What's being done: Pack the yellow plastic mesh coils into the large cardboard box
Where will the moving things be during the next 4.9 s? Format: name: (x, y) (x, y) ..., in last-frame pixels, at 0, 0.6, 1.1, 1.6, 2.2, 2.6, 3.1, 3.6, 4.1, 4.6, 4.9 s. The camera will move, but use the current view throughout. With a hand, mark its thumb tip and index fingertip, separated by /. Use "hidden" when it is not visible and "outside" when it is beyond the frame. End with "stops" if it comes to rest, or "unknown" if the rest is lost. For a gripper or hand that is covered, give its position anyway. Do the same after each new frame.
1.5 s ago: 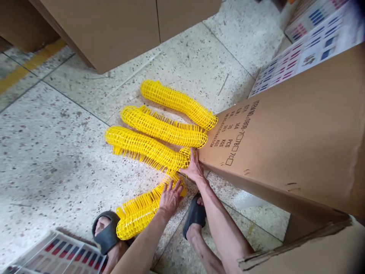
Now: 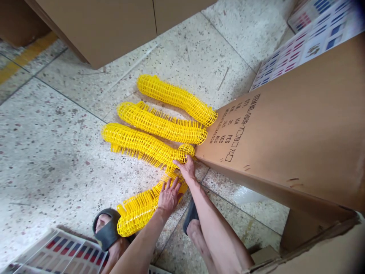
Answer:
short stack of yellow mesh baskets: (177, 158) (177, 158) (180, 159) (197, 179) (206, 183) (210, 194) (209, 199) (211, 197) (211, 197) (198, 183) (190, 178)
right hand: (173, 159)/(182, 154) (179, 161)/(186, 155) (182, 165)/(190, 156) (197, 188)/(198, 177) (203, 195)/(197, 187) (203, 205)/(203, 199) (209, 212)/(205, 209) (206, 201)/(208, 199) (199, 196)/(210, 195) (190, 193)/(200, 181) (186, 188)/(190, 174)

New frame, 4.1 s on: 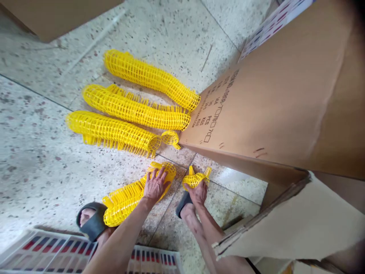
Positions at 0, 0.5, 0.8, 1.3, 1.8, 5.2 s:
long stack of yellow mesh baskets: (137, 196) (137, 196) (136, 197) (139, 196) (144, 193) hidden
short stack of yellow mesh baskets: (195, 180) (179, 168) (173, 164) (174, 164) (182, 166) hidden
left hand: (169, 181)/(169, 173) (169, 181)/(169, 170) (169, 182)/(163, 167) (169, 184)/(171, 167) (168, 185)/(178, 168) unknown
right hand: (186, 181)/(196, 178) (176, 179)/(185, 167) (171, 175)/(175, 160) (176, 163)/(175, 159) (186, 168)/(182, 157) unknown

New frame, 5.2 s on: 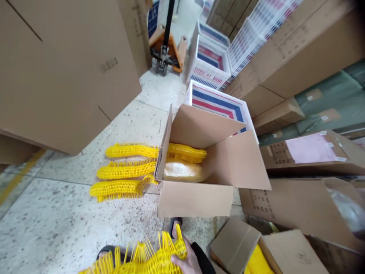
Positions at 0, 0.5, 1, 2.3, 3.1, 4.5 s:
long stack of yellow mesh baskets: hidden (209, 223) (207, 161) (186, 158) (184, 163) (184, 158)

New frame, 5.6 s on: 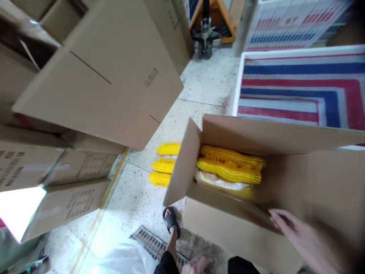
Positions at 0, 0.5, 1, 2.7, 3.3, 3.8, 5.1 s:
small bunch of yellow mesh baskets: hidden (168, 183) (184, 180) (177, 183) (177, 184) (154, 203) outside
right hand: (271, 216)/(270, 215) (161, 213)/(162, 215) (187, 179)/(188, 175) (176, 183)/(179, 182) (176, 186)/(180, 184) (158, 207)/(163, 205) outside

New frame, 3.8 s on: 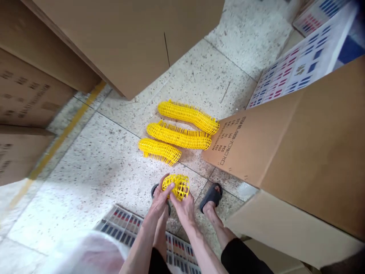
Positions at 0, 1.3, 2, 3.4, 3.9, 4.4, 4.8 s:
small bunch of yellow mesh baskets: (176, 186) hidden hidden outside outside outside (360, 174)

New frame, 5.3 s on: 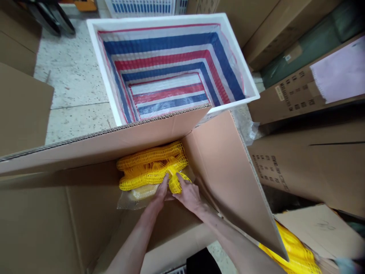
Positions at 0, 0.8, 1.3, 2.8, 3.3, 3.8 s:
long stack of yellow mesh baskets: (152, 177) (146, 177) (145, 178) hidden hidden (144, 178)
small bunch of yellow mesh baskets: (177, 181) (188, 179) (189, 179) (186, 167) (184, 161) (180, 159)
left hand: (168, 174)/(173, 180) (183, 163)/(186, 157) (182, 164)/(186, 161) unknown
right hand: (175, 195)/(176, 174) (183, 188)/(188, 169) (183, 188)/(188, 170) (181, 174)/(190, 159) (180, 167)/(188, 153) (177, 165)/(181, 154)

